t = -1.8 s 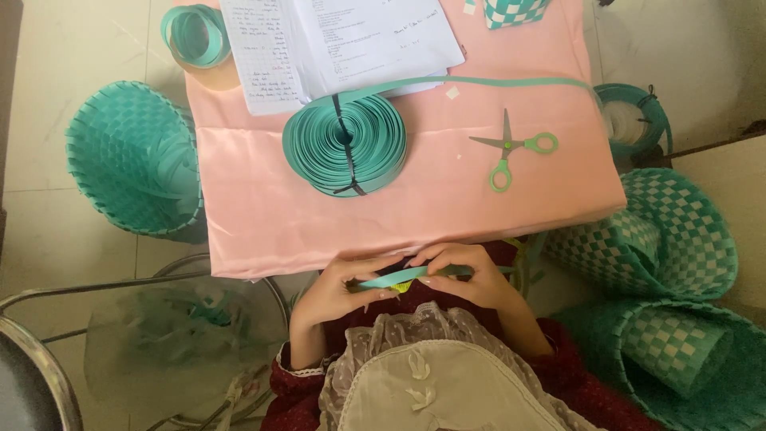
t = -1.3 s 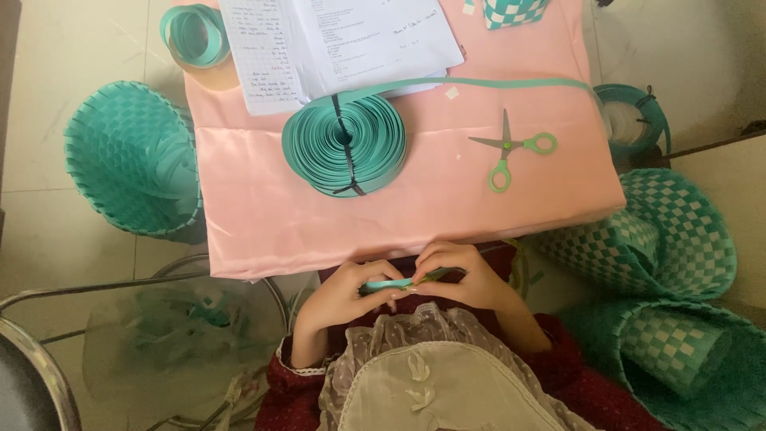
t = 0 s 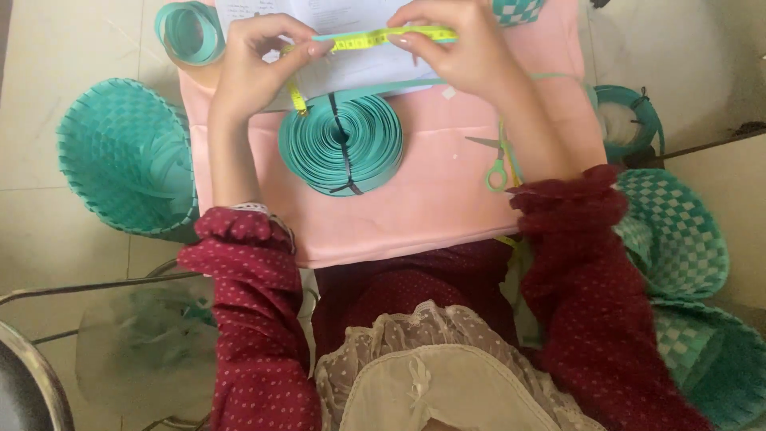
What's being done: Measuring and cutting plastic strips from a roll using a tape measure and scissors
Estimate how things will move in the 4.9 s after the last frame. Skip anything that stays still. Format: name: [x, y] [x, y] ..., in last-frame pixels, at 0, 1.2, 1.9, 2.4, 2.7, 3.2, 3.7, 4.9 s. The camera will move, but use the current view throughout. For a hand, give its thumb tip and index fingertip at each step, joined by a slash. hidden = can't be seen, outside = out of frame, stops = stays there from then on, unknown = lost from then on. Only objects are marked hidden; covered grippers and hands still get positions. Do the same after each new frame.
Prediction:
yellow tape measure: [365, 41] [472, 48] [550, 71] [465, 47] [407, 55] [390, 83] stops
teal plastic strip from the roll: [503, 134] [461, 62] [526, 57] [428, 18] [562, 115] [515, 101] stops
left hand: [325, 45]/[319, 48] [289, 50]/[281, 67] [264, 41]/[256, 65] [272, 45]/[259, 70] [301, 68]/[280, 83] [333, 83]/[310, 89] [319, 75]/[291, 85] [323, 66]/[320, 69]
right hand: [396, 33]/[394, 28] [564, 82]/[551, 58] [687, 83]/[687, 69] unknown

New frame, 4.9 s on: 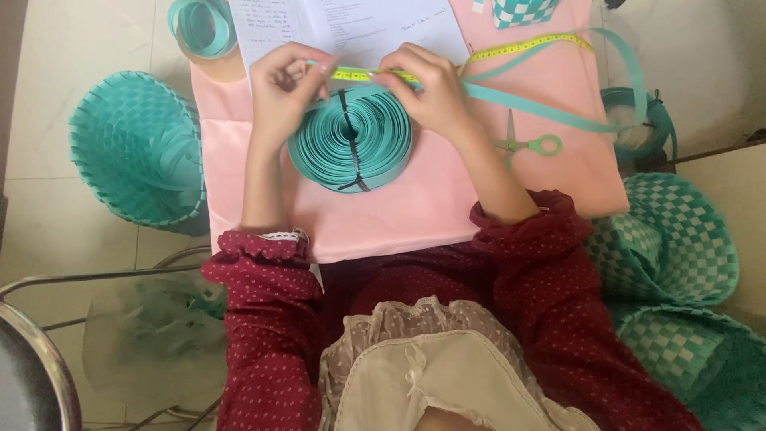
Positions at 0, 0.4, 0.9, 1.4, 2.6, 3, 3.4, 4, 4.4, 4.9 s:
yellow tape measure: [405, 78] [408, 79] [405, 77] [363, 63] [357, 55] stops
left hand: [334, 63]/[331, 66] [310, 46]/[311, 36] [310, 45]/[292, 47] [250, 24]/[239, 33] [235, 21]/[229, 30] [235, 21]/[229, 31] [237, 24]/[235, 25] stops
right hand: [376, 73]/[383, 74] [377, 73]/[377, 67] [376, 71]/[375, 62] [384, 68]/[374, 51] [400, 62]/[393, 57] stops

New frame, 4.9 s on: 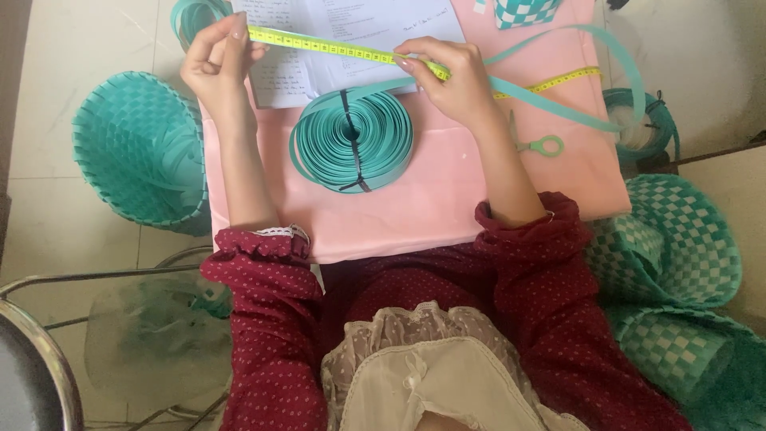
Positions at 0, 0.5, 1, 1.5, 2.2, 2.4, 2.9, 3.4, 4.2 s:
yellow tape measure: [359, 53] [360, 52] [361, 52] [361, 52] [361, 55] [361, 55] [362, 55] [362, 55] [409, 91]
left hand: [242, 23]/[240, 19] [242, 24]/[240, 18] [242, 25]/[240, 17] [239, 25]/[237, 18] [238, 25]/[237, 21] [238, 27]/[237, 21] [239, 24]/[239, 21] [240, 26]/[239, 17] [355, 74]/[351, 80]
right hand: [406, 59]/[399, 52] [407, 58]/[400, 53] [407, 57]/[400, 53] [408, 56]/[400, 51] [407, 62]/[407, 64] [406, 61]/[406, 64] [406, 61]/[407, 63] [404, 61]/[407, 64] [377, 82]/[377, 80]

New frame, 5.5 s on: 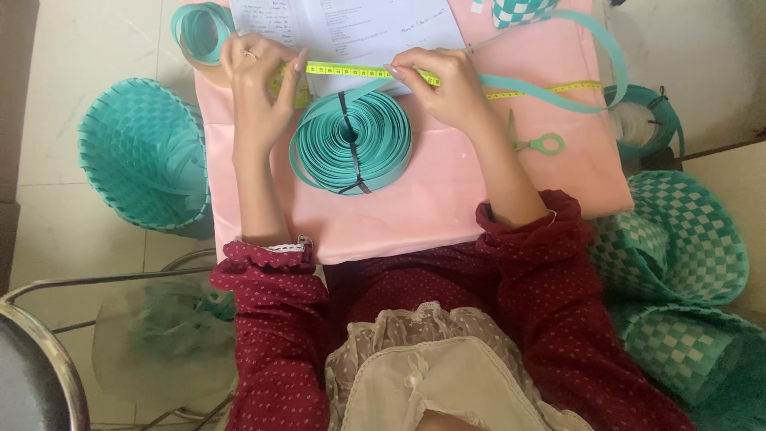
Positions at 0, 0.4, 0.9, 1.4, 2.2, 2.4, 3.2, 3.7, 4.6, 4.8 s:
yellow tape measure: [365, 72] [407, 92] [361, 85] [362, 75] stops
teal plastic strip from the roll: [527, 89] [511, 95] [510, 98] [517, 89] [519, 89] [518, 89] [519, 92] [504, 102] [502, 91] [508, 82]
left hand: [299, 56]/[303, 70] [357, 84]/[354, 79] [334, 75]/[332, 88] [308, 63]/[307, 85] [308, 64]/[308, 84] [308, 64]/[309, 84] [310, 66]/[308, 89] [331, 64]/[330, 35] [319, 71]/[321, 92] [302, 66]/[303, 88]
right hand: [396, 67]/[394, 72] [376, 85]/[376, 84] [375, 87]/[373, 78] [395, 70]/[392, 73] [395, 73]/[393, 68] [395, 71]/[395, 69] [396, 75]/[396, 75] [380, 81]/[381, 81] [387, 87]/[386, 81] [401, 76]/[397, 77]

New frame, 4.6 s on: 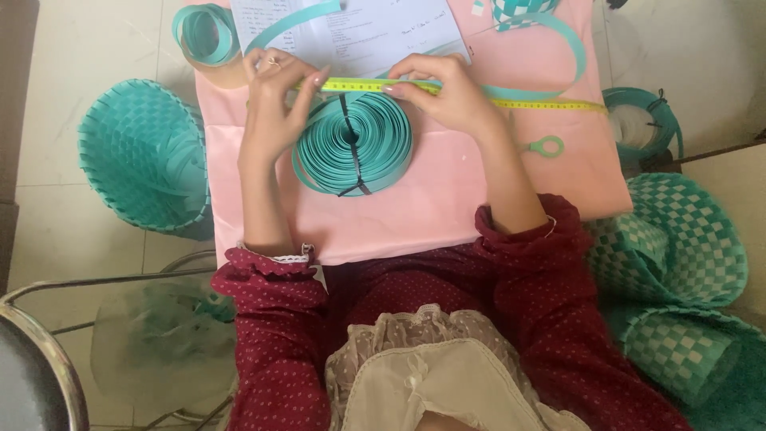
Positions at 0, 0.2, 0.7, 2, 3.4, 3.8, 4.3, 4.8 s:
yellow tape measure: [365, 86] [365, 81] [366, 78] [364, 78] [365, 88] [364, 87] [372, 83] [405, 100]
teal plastic strip from the roll: [503, 93] [508, 84] [503, 86] [400, 71] [389, 81] [388, 80] [380, 79] [369, 93]
left hand: [320, 73]/[322, 93] [303, 68]/[304, 90] [303, 63]/[308, 80] [295, 69]/[298, 86] [298, 79]/[301, 94] [300, 78]/[302, 94] [316, 68]/[324, 44] [356, 90]/[353, 99]
right hand: [388, 89]/[387, 83] [402, 77]/[398, 79] [400, 75]/[395, 75] [407, 77]/[401, 74] [408, 86]/[407, 83] [409, 82]/[407, 83] [393, 82]/[386, 80] [374, 100]/[368, 93]

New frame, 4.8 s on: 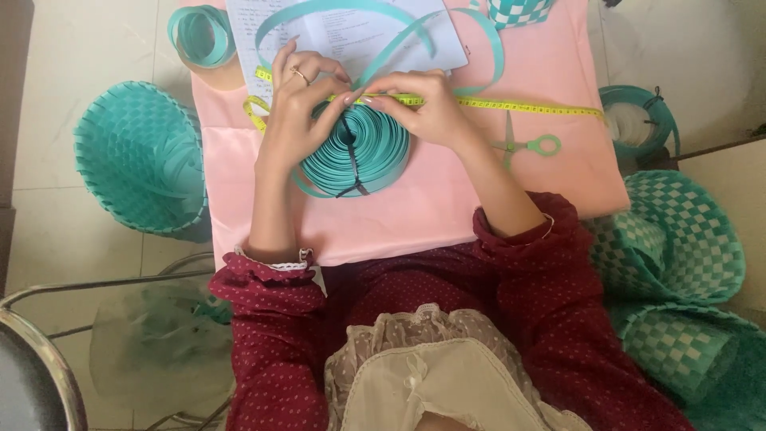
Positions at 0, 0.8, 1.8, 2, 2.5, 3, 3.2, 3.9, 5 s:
yellow tape measure: [401, 99] [366, 85] [405, 101] [404, 101] [405, 101] [368, 98] [368, 94] stops
left hand: [351, 90]/[349, 99] [303, 75]/[305, 85] [358, 98]/[354, 103] [354, 98]/[353, 106] [354, 99]/[355, 106] [337, 94]/[331, 107] [327, 90]/[319, 108] [318, 89]/[314, 101] [313, 84]/[307, 108]
right hand: [370, 100]/[364, 93] [398, 82]/[390, 76] [373, 102]/[368, 97] [372, 104]/[367, 97] [372, 103]/[367, 99] [389, 93]/[384, 90] [398, 89]/[393, 87] [407, 83]/[407, 86] [413, 80]/[413, 83]

